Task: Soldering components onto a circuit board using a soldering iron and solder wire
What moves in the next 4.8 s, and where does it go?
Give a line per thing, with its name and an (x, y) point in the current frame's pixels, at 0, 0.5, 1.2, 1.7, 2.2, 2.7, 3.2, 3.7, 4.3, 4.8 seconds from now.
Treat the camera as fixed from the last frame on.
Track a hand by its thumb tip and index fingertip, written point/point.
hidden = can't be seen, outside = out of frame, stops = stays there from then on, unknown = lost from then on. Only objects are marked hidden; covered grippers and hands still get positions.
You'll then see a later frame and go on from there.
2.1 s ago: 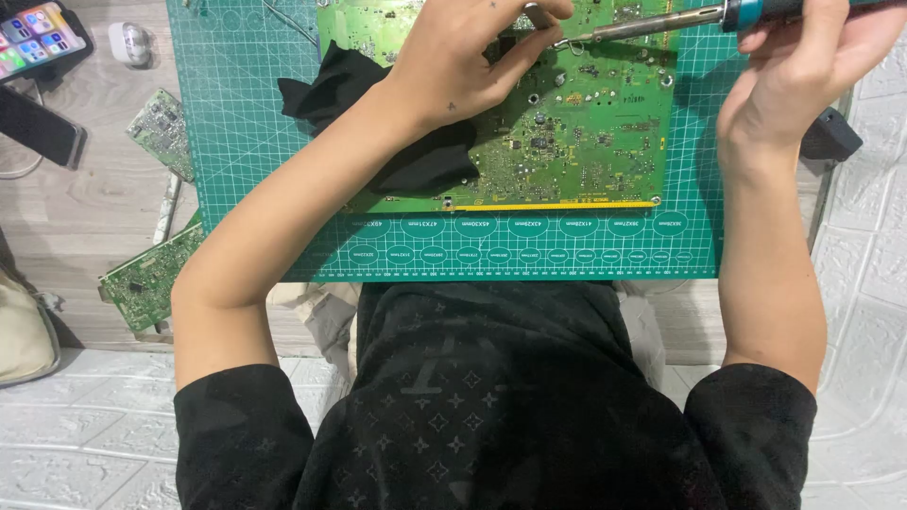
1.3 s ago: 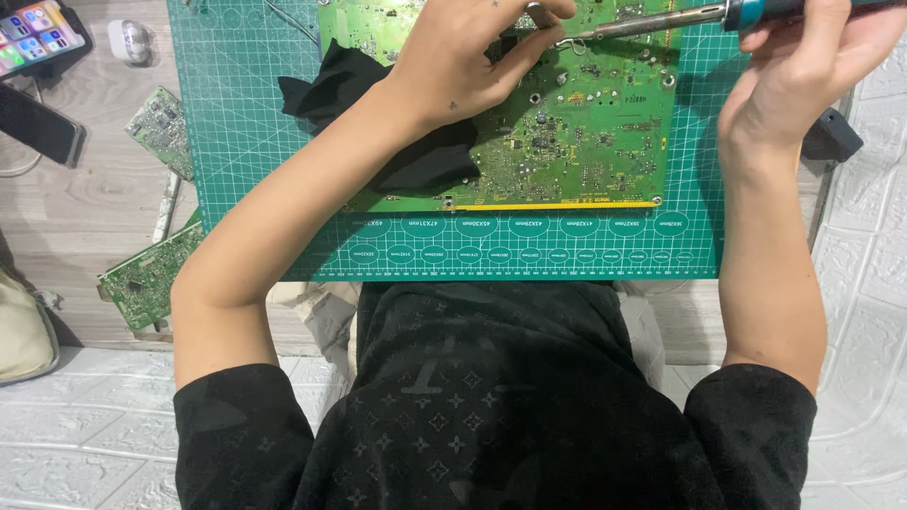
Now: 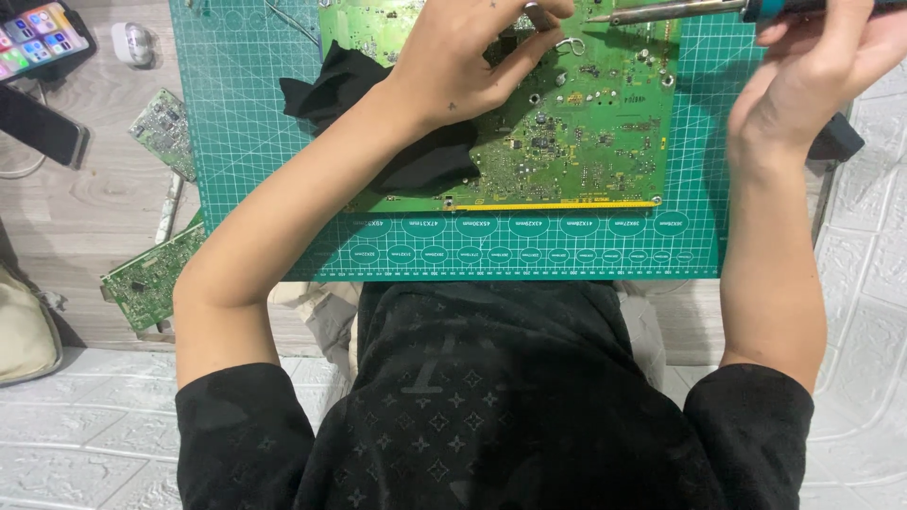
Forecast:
teal-handled soldering iron: (754, 6) (751, 21) (778, 16) (782, 14) (792, 18) (799, 11) (797, 9) (777, 10) (768, 9) (766, 9)
coil of solder wire: (537, 23) (539, 23) (541, 24) (524, 40) (532, 18) (542, 28) (542, 36) (537, 31) stops

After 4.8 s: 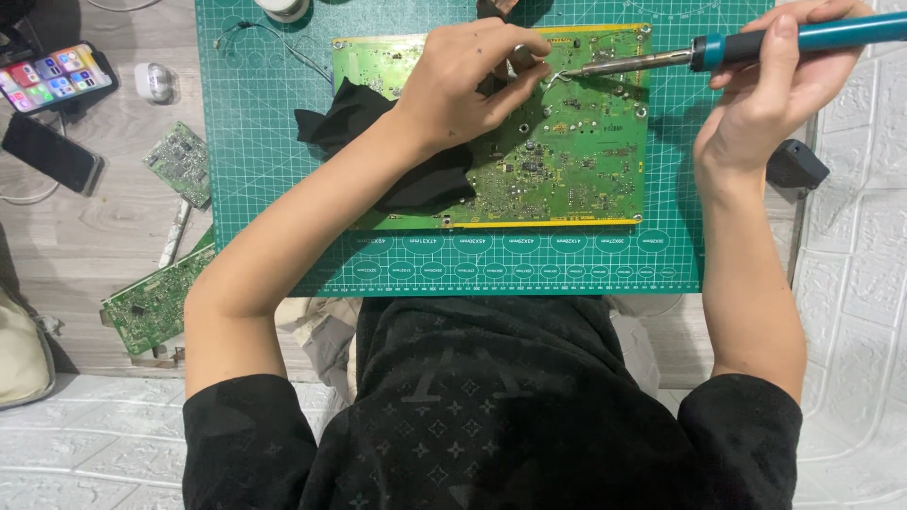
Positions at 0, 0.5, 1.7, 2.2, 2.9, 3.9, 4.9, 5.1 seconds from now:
right hand: (787, 19)/(806, 14) (788, 21)/(807, 11) (791, 26)/(805, 22) (786, 30)/(804, 23) (789, 29)/(804, 28) (794, 37)/(808, 27) stops

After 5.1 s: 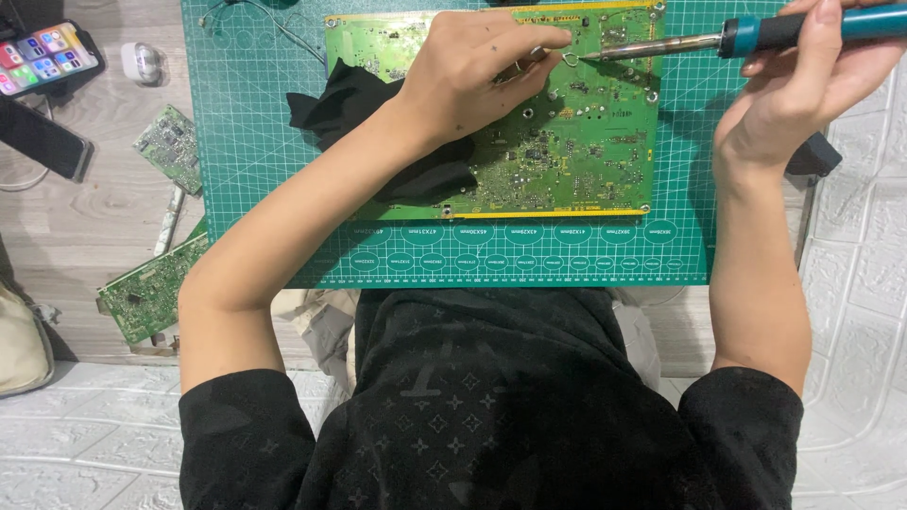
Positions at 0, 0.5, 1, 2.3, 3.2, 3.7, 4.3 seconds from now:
teal-handled soldering iron: (750, 35) (744, 34) (742, 33) (726, 47) (753, 41) (761, 39) (767, 39)
coil of solder wire: (537, 55) (538, 55) (538, 56) (538, 53) (557, 38) (544, 58) (537, 62)
left hand: (554, 47)/(563, 42) (555, 47)/(563, 42) (554, 49)/(563, 40) (554, 46)/(559, 44) (549, 64)/(553, 59) (554, 56)/(561, 45) (554, 59)/(557, 53)
right hand: (829, 15)/(841, 6) (823, 14)/(836, 7) (819, 14)/(834, 7) (797, 5)/(808, 4) outside/(842, 0) outside/(844, 5) (848, 3)/(845, 9)

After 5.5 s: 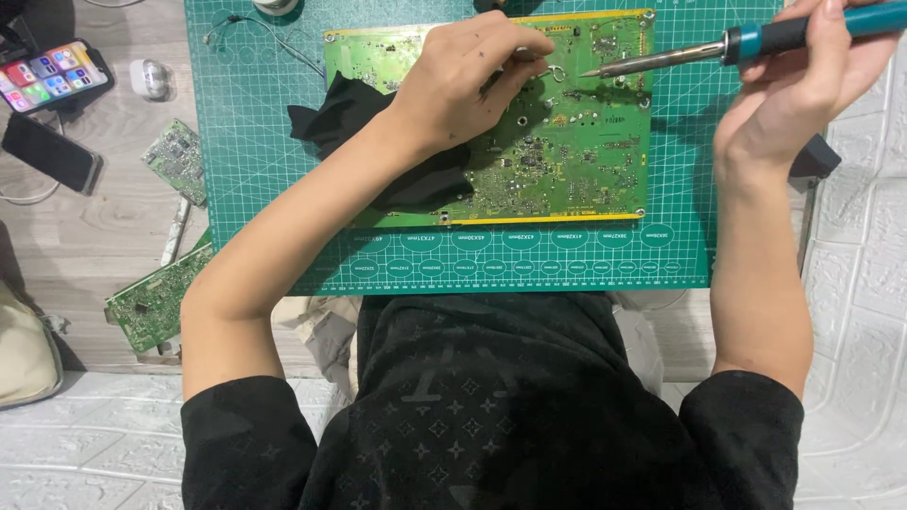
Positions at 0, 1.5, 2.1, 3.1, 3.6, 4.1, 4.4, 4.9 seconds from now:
teal-handled soldering iron: (753, 42) (724, 39) stops
right hand: (831, 12)/(829, 16) (792, 6)/(804, 9) (795, 9)/(811, 4) (791, 3)/outside stops

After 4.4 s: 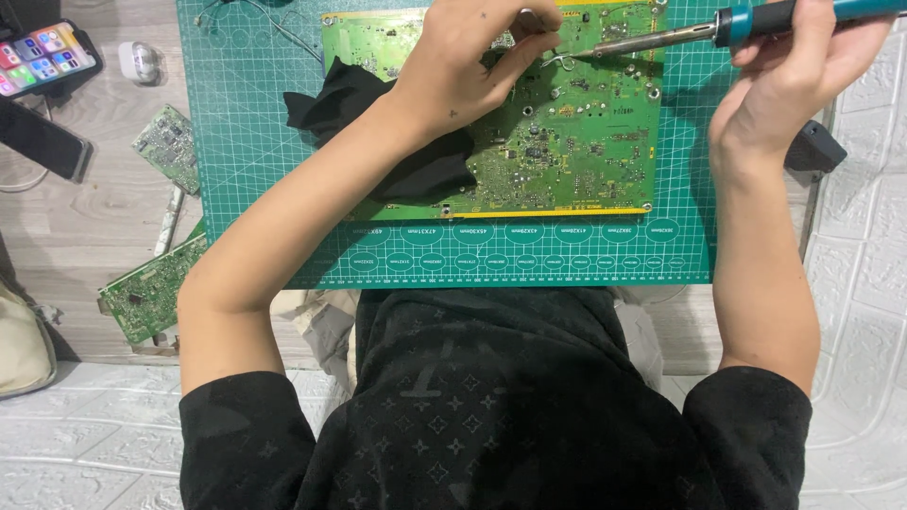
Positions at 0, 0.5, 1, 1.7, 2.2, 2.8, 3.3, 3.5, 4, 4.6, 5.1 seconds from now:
teal-handled soldering iron: (744, 24) (744, 23) (744, 22) (744, 22) (745, 23) (743, 24) (744, 23) (746, 23) (744, 24) (748, 23) (764, 22)
coil of solder wire: (529, 30) (534, 34) (537, 35) (537, 35) (535, 28) (542, 29) (543, 31) (546, 35) (547, 37) (547, 39) (532, 29)
left hand: (553, 32)/(547, 29) (560, 41)/(552, 38) (562, 43)/(551, 42) (560, 45)/(554, 42) (558, 34)/(557, 24) (567, 39)/(566, 20) (566, 41)/(568, 17) (565, 45)/(572, 24) (565, 44)/(573, 25) (565, 46)/(573, 25) (558, 35)/(554, 12)
right hand: outside outside outside outside outside outside outside outside outside outside outside/(842, 13)

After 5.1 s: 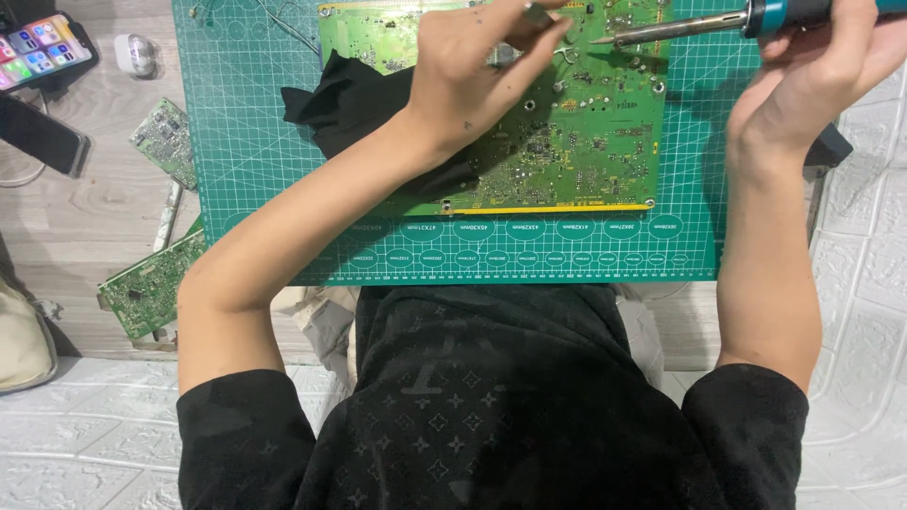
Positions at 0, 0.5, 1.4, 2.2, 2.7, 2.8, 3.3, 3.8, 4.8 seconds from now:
teal-handled soldering iron: (772, 14) (751, 30) (741, 35) (738, 33) (735, 34) (731, 34) (738, 37) (746, 33) (734, 35)
coil of solder wire: (534, 21) (524, 10) (538, 39) (532, 31) (544, 51) (545, 53) (543, 53) (544, 54) (545, 61)
left hand: (561, 28)/(557, 4) (546, 10)/(548, 0) (555, 54)/(561, 43) (553, 49)/(554, 36) (561, 66)/(564, 61) (563, 66)/(565, 61) (561, 68)/(562, 66) stops
right hand: outside/(853, 5) outside outside outside outside outside outside outside outside

